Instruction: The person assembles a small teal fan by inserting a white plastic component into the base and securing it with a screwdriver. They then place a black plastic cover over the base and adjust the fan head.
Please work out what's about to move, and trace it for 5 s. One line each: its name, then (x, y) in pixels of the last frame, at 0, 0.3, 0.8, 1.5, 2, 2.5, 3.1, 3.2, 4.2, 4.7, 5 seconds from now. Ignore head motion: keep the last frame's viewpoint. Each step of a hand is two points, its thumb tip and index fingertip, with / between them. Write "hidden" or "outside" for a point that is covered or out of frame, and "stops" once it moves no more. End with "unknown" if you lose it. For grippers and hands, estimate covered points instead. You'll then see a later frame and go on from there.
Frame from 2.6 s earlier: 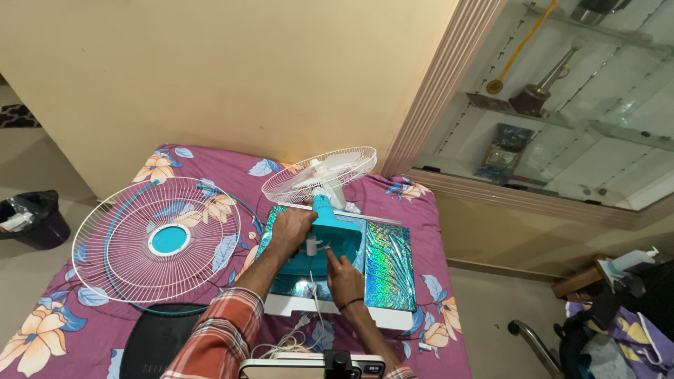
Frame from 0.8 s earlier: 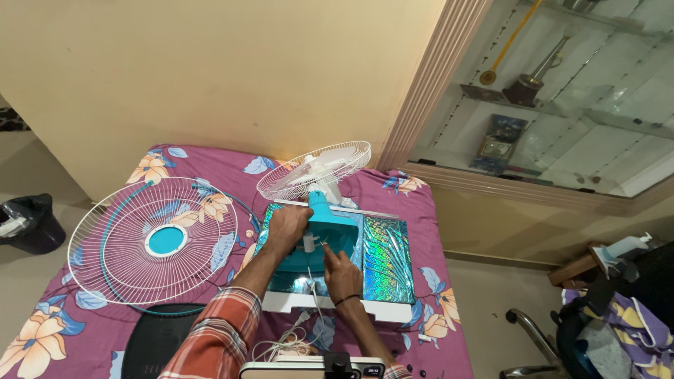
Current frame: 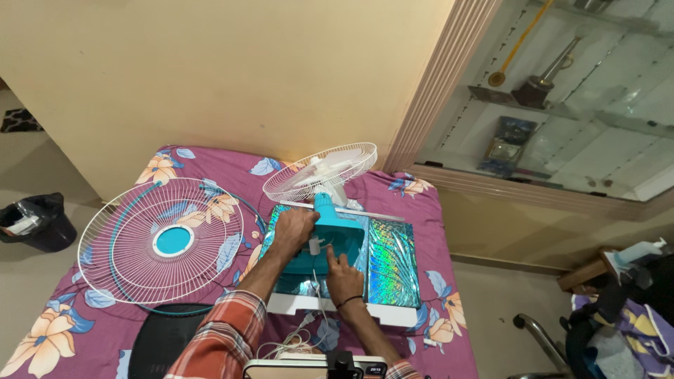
right hand: (336, 269)/(330, 246) (326, 257)/(327, 246) (334, 251)/(323, 246) (336, 267)/(332, 248) (334, 265)/(331, 246) (333, 266)/(331, 251) (336, 256)/(323, 251) (337, 256)/(325, 252) (334, 262)/(333, 247) (330, 257)/(329, 250) (328, 256)/(328, 252)

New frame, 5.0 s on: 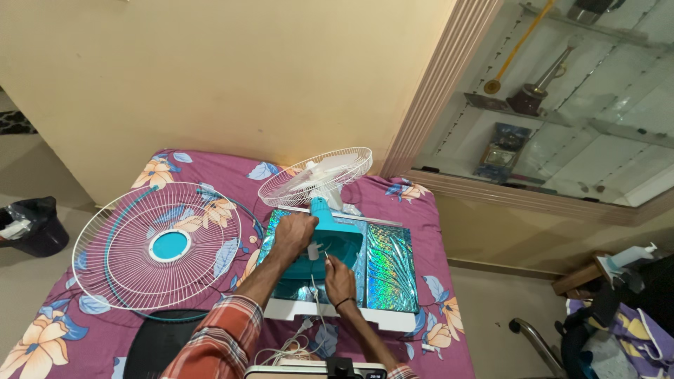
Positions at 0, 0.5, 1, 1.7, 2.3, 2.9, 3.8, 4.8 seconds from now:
left hand: (310, 228)/(311, 227) (312, 228)/(311, 226) (311, 225)/(311, 225) (312, 224)/(313, 223) (310, 226)/(313, 223) (312, 225)/(314, 222) (304, 232)/(306, 227) (315, 244)/(307, 226)

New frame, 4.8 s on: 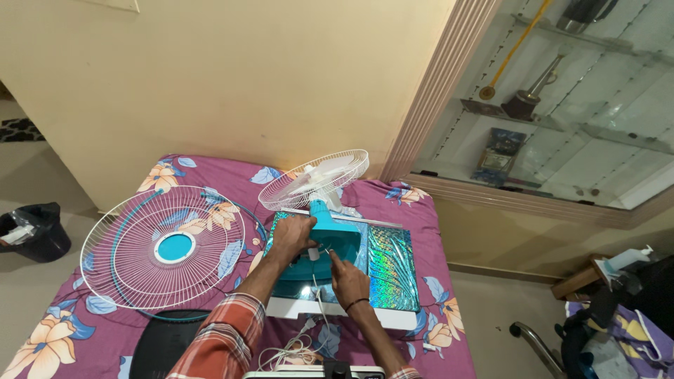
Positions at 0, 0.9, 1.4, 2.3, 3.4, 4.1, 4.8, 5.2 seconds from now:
yellow-handled screwdriver: (330, 254) (326, 257) (325, 260) (328, 256) (328, 255) (324, 261) (335, 265) (356, 277)
left hand: (317, 246)/(309, 228) (315, 246)/(310, 229) (313, 244)/(307, 230) (314, 244)/(307, 228) (312, 246)/(306, 230) (313, 247)/(306, 232) (315, 246)/(309, 228) (315, 241)/(314, 213)
right hand: (332, 268)/(330, 252) (328, 260)/(327, 255) (333, 256)/(322, 256) (328, 262)/(331, 257) (329, 264)/(330, 254) (326, 258)/(322, 260) (340, 262)/(329, 264) (352, 280)/(357, 269)

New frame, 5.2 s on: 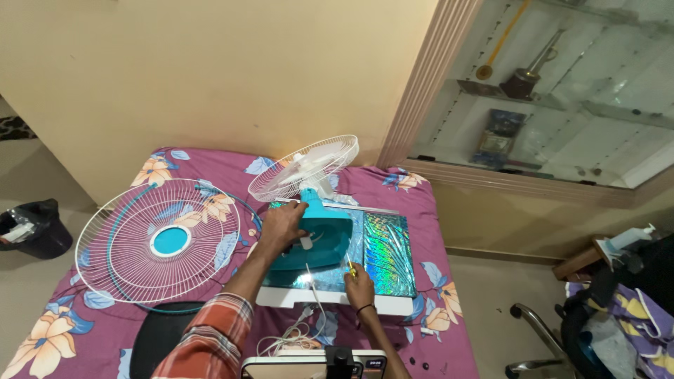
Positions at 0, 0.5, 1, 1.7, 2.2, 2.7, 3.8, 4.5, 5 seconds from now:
yellow-handled screwdriver: (352, 270) (379, 273) (368, 269) stops
white power cord with plug: (294, 336) (294, 336) (294, 336) (294, 336) (294, 336) (294, 336) (326, 340) (329, 321) (311, 326)
left hand: (307, 236)/(304, 208) (298, 254)/(290, 226) (296, 295)/(294, 284) (297, 311)/(297, 300) (326, 351)/(327, 335) (337, 348)/(338, 330) (319, 326)/(306, 310) (321, 319)/(311, 304) (316, 329)/(306, 311)
right hand: (347, 273)/(352, 263) (371, 274)/(383, 269) (364, 276)/(371, 274) (365, 304)/(373, 293) (375, 372)/(379, 363) (374, 359)/(376, 352) (326, 323)/(326, 315) (338, 279)/(333, 282) (344, 264)/(337, 263)

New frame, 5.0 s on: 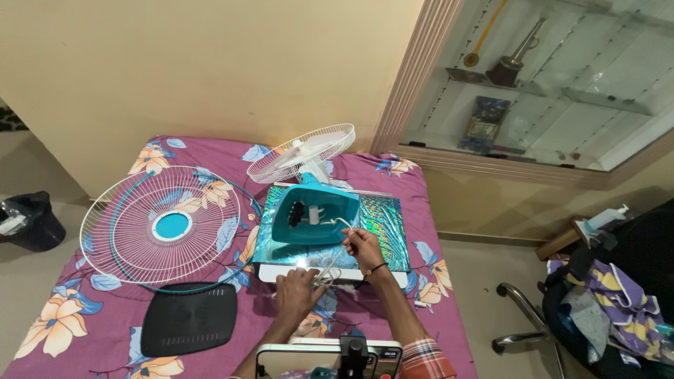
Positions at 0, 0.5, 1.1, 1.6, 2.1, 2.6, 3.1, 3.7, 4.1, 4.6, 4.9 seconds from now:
white power cord with plug: (329, 275) (318, 245) (330, 261) (336, 260) (336, 261) (344, 262) stops
black plastic base cover: (190, 319) (190, 319) (190, 319) (190, 319) (190, 319) (190, 319) (190, 319) (190, 319) (190, 319) (190, 319) (208, 301)
left hand: (327, 288)/(317, 273) (296, 249)/(300, 245) (310, 273)/(311, 252) (309, 257)/(309, 241) (312, 253)/(309, 238) (317, 253)/(313, 239) (370, 255)/(369, 242) (409, 283)/(408, 267) (350, 285)/(343, 268) (256, 305)/(233, 292) (226, 309)/(201, 298)
right hand: (350, 232)/(344, 232) (356, 231)/(350, 230) (359, 240)/(360, 241) (357, 230)/(358, 230) (354, 225)/(359, 226) (363, 229)/(364, 220) (402, 246)/(398, 242) (436, 284)/(430, 280) (381, 273)/(375, 272) (302, 278)/(296, 278) (275, 288)/(270, 289)

